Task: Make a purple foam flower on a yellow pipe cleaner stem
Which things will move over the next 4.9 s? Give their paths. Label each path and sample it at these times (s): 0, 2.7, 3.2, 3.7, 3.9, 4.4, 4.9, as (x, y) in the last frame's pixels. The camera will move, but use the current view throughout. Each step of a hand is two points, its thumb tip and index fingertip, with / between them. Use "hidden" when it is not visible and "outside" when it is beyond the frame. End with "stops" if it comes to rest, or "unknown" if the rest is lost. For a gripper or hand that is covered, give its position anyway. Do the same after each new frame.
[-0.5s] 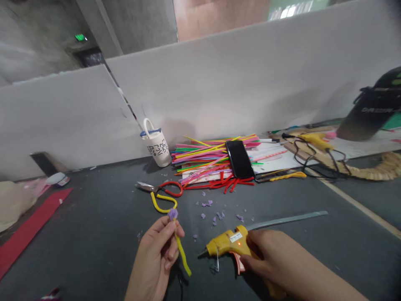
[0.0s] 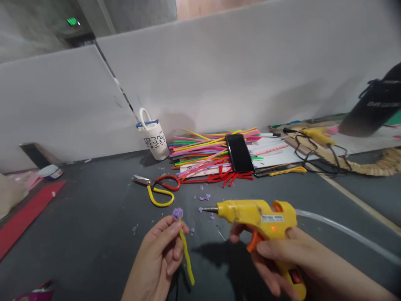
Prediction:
yellow pipe cleaner with purple foam flower: (184, 244) (198, 255) (188, 250) (176, 245) (176, 246) (184, 249) (198, 251)
yellow hot glue gun: (266, 221) (264, 253) (261, 229) (236, 242) (235, 242) (232, 251) (232, 251)
left hand: (185, 222)/(184, 230) (198, 233)/(197, 237) (188, 224)/(190, 238) (173, 218)/(177, 226) (174, 219)/(179, 229) (182, 221)/(185, 225) (198, 228)/(198, 224)
right hand: (250, 245)/(236, 249) (244, 277)/(230, 261) (243, 251)/(237, 240) (238, 255)/(254, 269) (236, 243)/(258, 253) (214, 213)/(214, 218) (208, 230)/(204, 236)

